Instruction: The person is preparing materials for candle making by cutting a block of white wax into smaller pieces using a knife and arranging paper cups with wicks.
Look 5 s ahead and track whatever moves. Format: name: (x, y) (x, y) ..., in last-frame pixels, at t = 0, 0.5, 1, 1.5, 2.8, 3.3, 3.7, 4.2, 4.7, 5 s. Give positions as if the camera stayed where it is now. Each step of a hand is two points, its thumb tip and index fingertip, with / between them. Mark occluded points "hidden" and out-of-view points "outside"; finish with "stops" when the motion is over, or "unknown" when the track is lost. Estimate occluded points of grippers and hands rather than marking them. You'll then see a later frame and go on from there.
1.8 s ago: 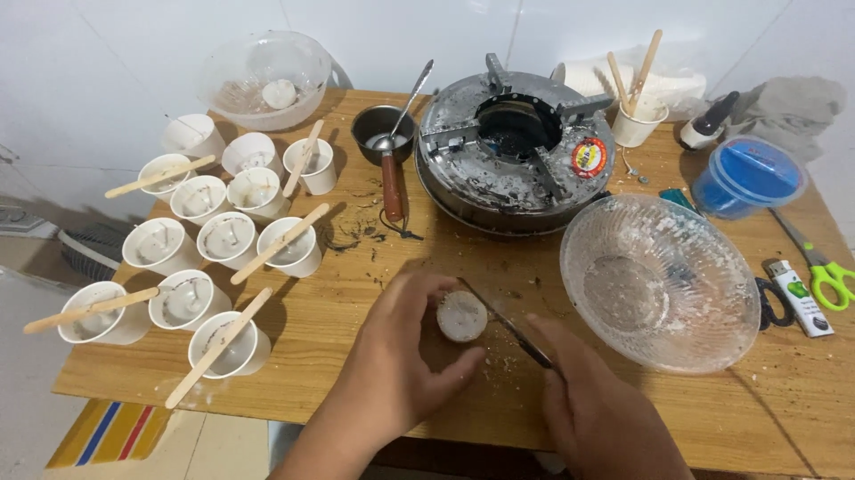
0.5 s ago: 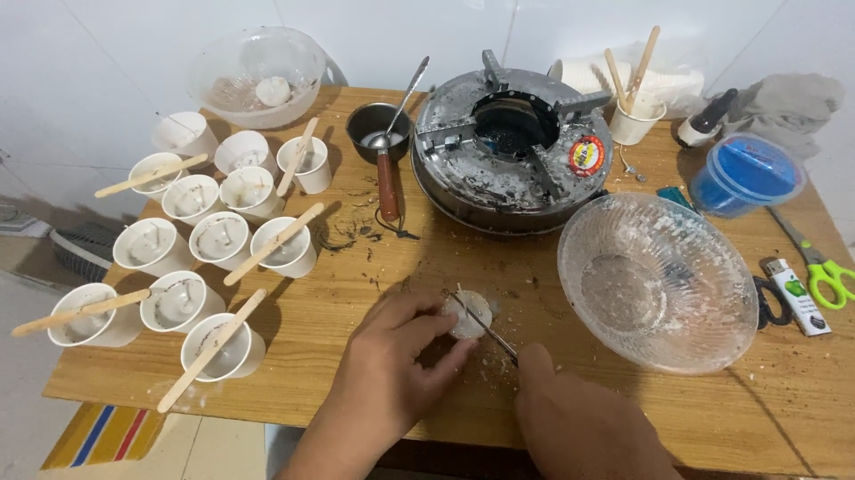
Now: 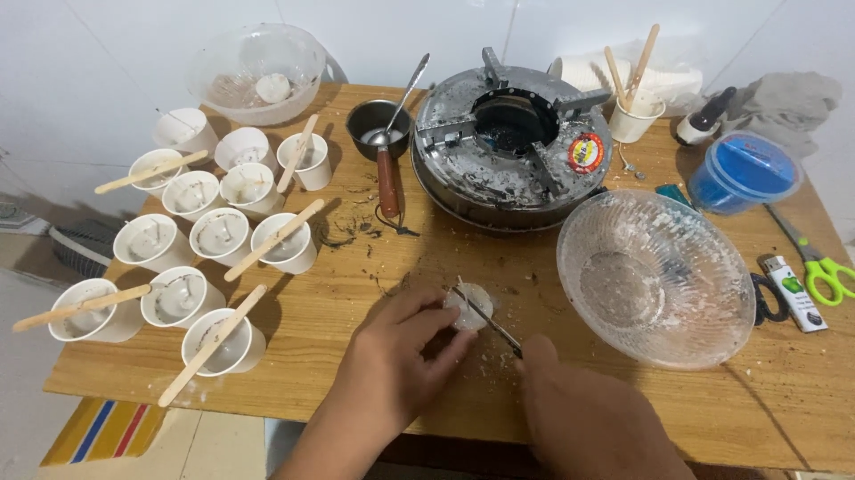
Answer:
small metal knife: (497, 329) (498, 331) (507, 332) (509, 335) (509, 338) (509, 336) (508, 336) (507, 336) (516, 335) (509, 330)
left hand: (470, 331)/(457, 314) (468, 332)/(460, 317) (470, 329)/(459, 313) (469, 327)/(461, 315) (471, 328)/(463, 315) (475, 331)/(463, 313) (475, 327)/(463, 312) (474, 327)/(461, 310) (474, 318)/(458, 327) (480, 320)/(471, 328)
right hand: (528, 385)/(544, 389) (524, 368)/(543, 372) (531, 369)/(549, 378) (543, 376)/(553, 402) (552, 398)/(552, 389) (563, 398)/(552, 395) (558, 396)/(552, 392) (559, 393)/(548, 391) (543, 389)/(548, 383) (554, 390)/(558, 398)

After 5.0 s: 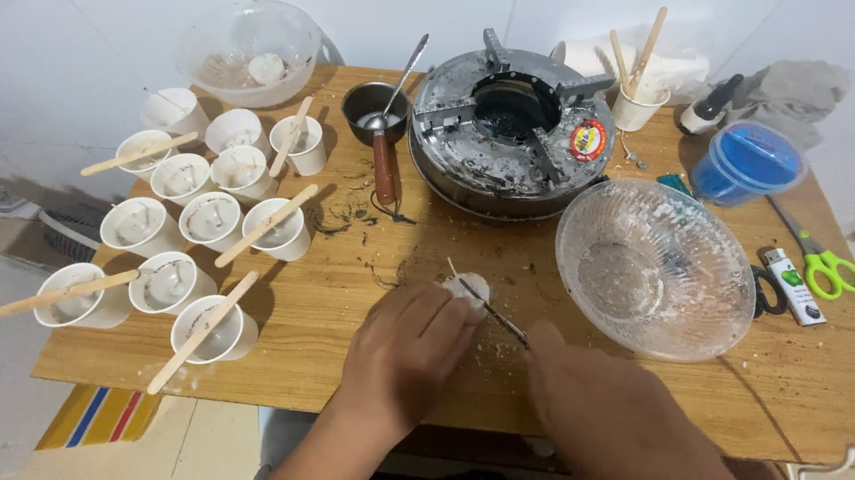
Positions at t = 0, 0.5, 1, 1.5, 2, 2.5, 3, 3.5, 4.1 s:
small metal knife: (505, 321) (510, 330) (520, 348) (509, 337) (506, 335) (514, 341) (508, 342) stops
white wax block with wick: (468, 295) (478, 294) (487, 293) (487, 296) stops
left hand: (476, 310)/(467, 319) (472, 320)/(470, 311) (490, 313)/(472, 326) (478, 312)/(471, 328) (476, 312)/(472, 326) (485, 332)/(493, 319) (480, 323)/(474, 327) (483, 321)/(476, 329) (483, 314)/(466, 333)
right hand: (549, 382)/(553, 390) (543, 389)/(547, 384) (535, 388)/(533, 343) (545, 396)/(525, 345) (541, 403)/(523, 346) (553, 399)/(526, 344) (555, 414)/(524, 352) (563, 417)/(526, 359) (538, 433)/(521, 359)

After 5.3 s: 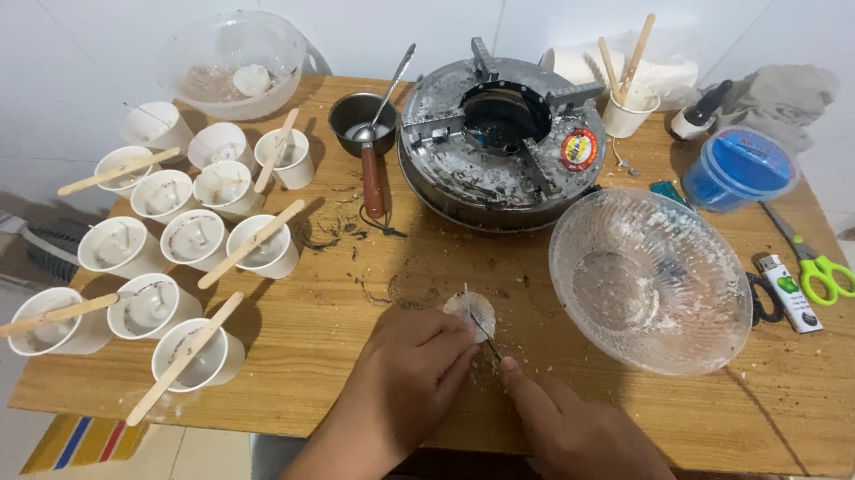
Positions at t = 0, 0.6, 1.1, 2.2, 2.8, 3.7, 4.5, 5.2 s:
small metal knife: (496, 352) (505, 342) (526, 343) (515, 348) (478, 346) stops
white wax block with wick: (470, 316) (458, 324) (444, 319) (447, 320) (451, 322) stops
left hand: (475, 338)/(457, 359) (464, 345)/(462, 339) (470, 351)/(429, 282) (427, 337)/(441, 295) (437, 336)/(439, 315) (444, 335)/(444, 320) (446, 337)/(441, 312) (443, 333)/(440, 321)
right hand: (539, 417)/(510, 366) (538, 403)/(521, 358) (551, 394)/(539, 343) (530, 392)/(524, 334) (507, 411)/(486, 335) (494, 386)/(521, 391) (509, 397)/(519, 390) (513, 387)/(513, 380)

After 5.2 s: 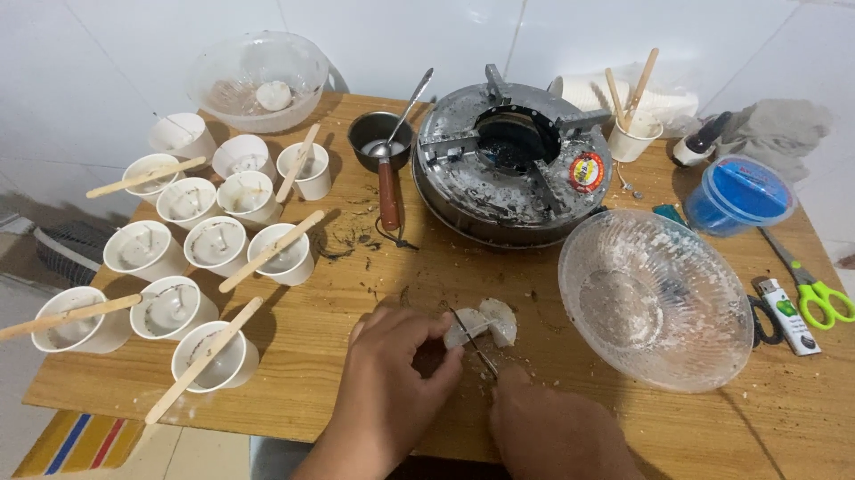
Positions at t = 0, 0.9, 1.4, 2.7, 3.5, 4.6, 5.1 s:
left hand: (456, 343)/(452, 331) (455, 345)/(450, 333) (453, 342)/(446, 338) (459, 344)/(456, 322) (461, 343)/(457, 329) (461, 342)/(459, 304) (464, 339)/(466, 302)
right hand: (518, 401)/(518, 394) (508, 402)/(521, 399) (511, 403)/(518, 395) (509, 414)/(517, 411) (499, 406)/(511, 402) (514, 409)/(520, 417) (504, 403)/(517, 401)

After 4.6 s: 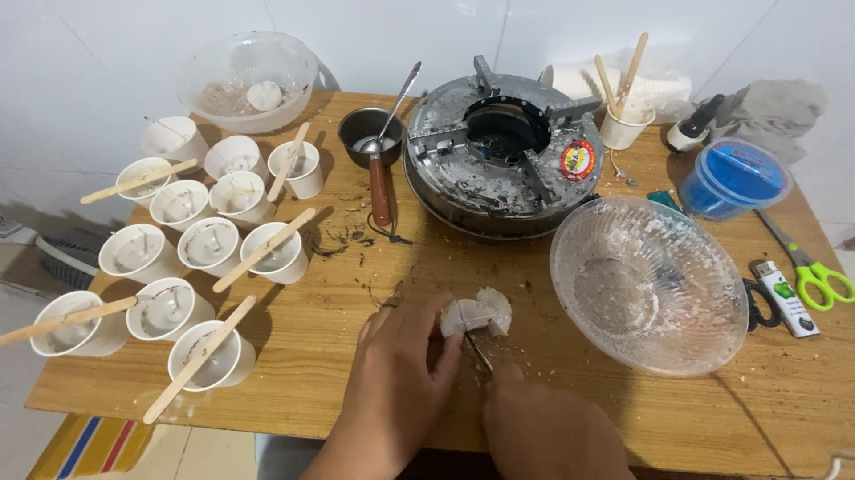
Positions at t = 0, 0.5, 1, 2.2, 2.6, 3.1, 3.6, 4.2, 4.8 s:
small metal knife: (481, 357) (484, 352) (494, 342) (493, 344) (476, 345) (471, 341) (469, 337) (470, 338) (477, 337)
left hand: (452, 334)/(449, 296) (455, 330)/(456, 294) (454, 327)/(455, 298) (453, 336)/(437, 276) (442, 331)/(427, 310) (429, 322)/(432, 310) (430, 318)/(433, 311) (430, 324)/(433, 311) (438, 327)/(435, 305)
right hand: (509, 400)/(516, 407) (500, 394)/(514, 392) (505, 383)/(519, 390) (504, 389)/(528, 391) (492, 385)/(511, 387) (488, 375)/(507, 381) (515, 389)/(510, 386) (510, 385)/(507, 384) (492, 379)/(505, 364)

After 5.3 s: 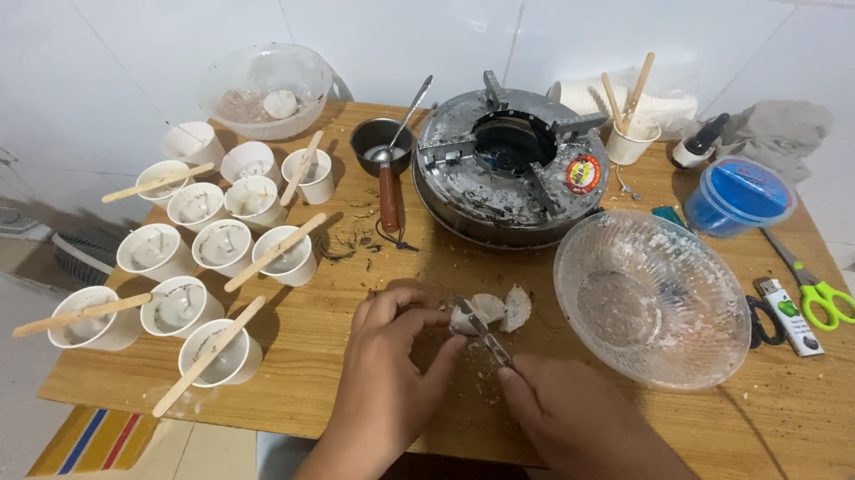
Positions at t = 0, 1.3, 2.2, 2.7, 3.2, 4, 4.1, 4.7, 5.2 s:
small metal knife: (493, 345) (506, 328) (498, 360) stops
white wax block with wick: (464, 320) (434, 303) (475, 330) (470, 339) (469, 339) (460, 329) (459, 329) (440, 313) (454, 337)
left hand: (460, 339)/(450, 319) (441, 326)/(424, 290) (466, 343)/(466, 305) (461, 346)/(458, 323) (465, 359)/(464, 300) (447, 341)/(457, 316) (447, 347)/(450, 291) (442, 329)/(446, 288) (454, 350)/(470, 305)
right hand: (500, 373)/(525, 403) (505, 370)/(522, 347) (466, 351)/(462, 313) (461, 356)/(462, 320) (463, 361)/(467, 319) (470, 350)/(480, 328) (468, 348)/(480, 330) (473, 343)/(463, 308) (473, 336)/(477, 334)

